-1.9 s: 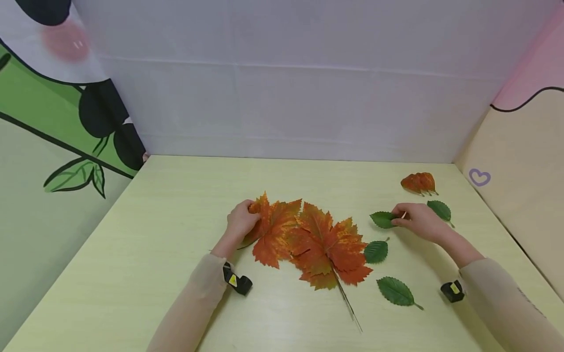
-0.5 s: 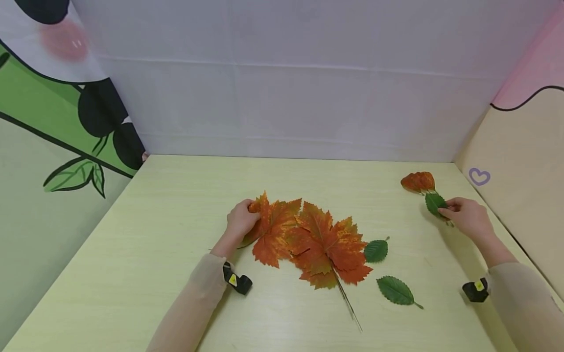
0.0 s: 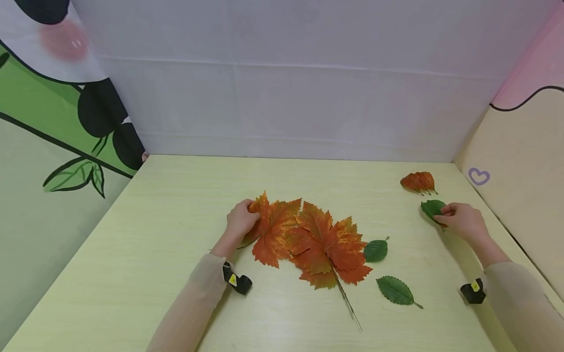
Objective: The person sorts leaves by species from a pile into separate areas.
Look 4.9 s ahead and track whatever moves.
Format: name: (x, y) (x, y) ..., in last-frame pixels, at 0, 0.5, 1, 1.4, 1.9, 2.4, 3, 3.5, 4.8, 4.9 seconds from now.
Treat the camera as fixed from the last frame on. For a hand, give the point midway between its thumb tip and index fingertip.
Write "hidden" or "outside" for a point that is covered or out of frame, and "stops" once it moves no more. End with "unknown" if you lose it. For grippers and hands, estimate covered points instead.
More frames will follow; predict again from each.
small round green leaf: (376, 251) (376, 251) (376, 251) (376, 251) (376, 251) (376, 252) (377, 252) (380, 237) (412, 218) (412, 217)
right hand: (428, 216) (424, 216) (415, 213) (386, 224) (369, 238) (367, 243) (372, 244) (380, 238) (412, 220) (412, 220)

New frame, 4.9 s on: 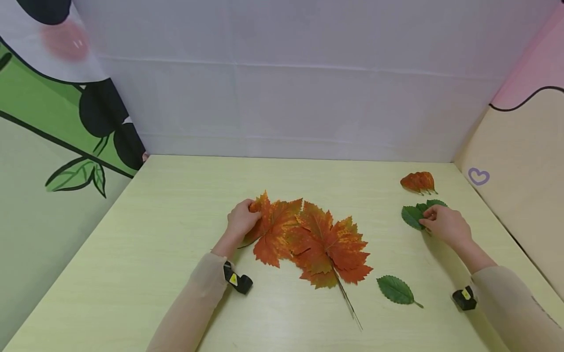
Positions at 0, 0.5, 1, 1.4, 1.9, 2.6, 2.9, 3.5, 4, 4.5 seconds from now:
serrated oval green leaf: (396, 289) (396, 289) (396, 289) (396, 289) (396, 289) (396, 278) (397, 265) (399, 241) (396, 225) (395, 218)
right hand: (412, 219) (414, 220) (400, 235) (391, 256) (384, 279) (384, 274) (387, 263) (390, 238) (389, 220) (390, 213)

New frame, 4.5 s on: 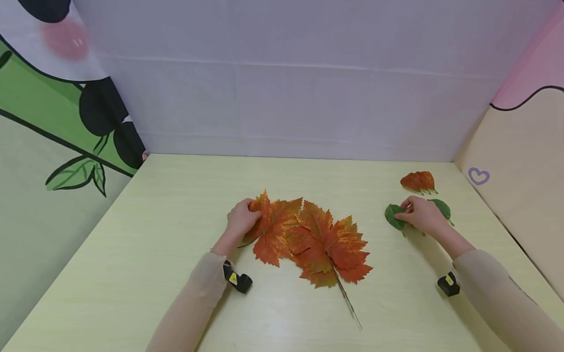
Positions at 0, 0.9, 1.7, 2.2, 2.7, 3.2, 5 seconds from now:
orange-yellow maple leaf: (272, 227) (272, 227) (274, 228) (271, 227) (264, 216) (247, 195) (186, 188)
left hand: (252, 208) (252, 208) (253, 207) (252, 208) (243, 197) (223, 181) (155, 178)
right hand: (389, 213) (355, 211) (324, 212) (319, 217) (322, 216) (323, 214) (320, 212)

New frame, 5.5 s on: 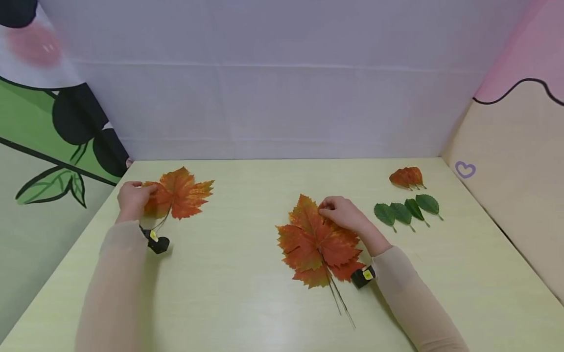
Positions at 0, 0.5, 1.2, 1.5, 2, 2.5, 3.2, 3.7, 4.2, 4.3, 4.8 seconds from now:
large orange maple leaf: (316, 239) (317, 237) (319, 229) (325, 222) (335, 214) (339, 212) (341, 208) (337, 209) (336, 203) (336, 203) (343, 210)
red-orange maple leaf: (317, 275) (317, 275) (317, 275) (317, 275) (327, 259) (332, 258) (322, 252) (303, 241) (280, 224) (275, 222) (255, 216)
right hand: (311, 212) (311, 211) (312, 206) (319, 200) (333, 194) (338, 193) (341, 191) stops

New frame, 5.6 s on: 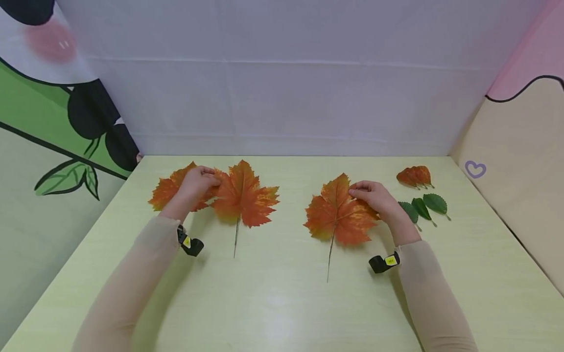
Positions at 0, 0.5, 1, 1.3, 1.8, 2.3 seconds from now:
large orange maple leaf: (339, 213) (337, 215) (335, 216) (332, 218) (326, 216) (322, 202)
right hand: (342, 191) (341, 193) (339, 195) (338, 196) (330, 195) (323, 182)

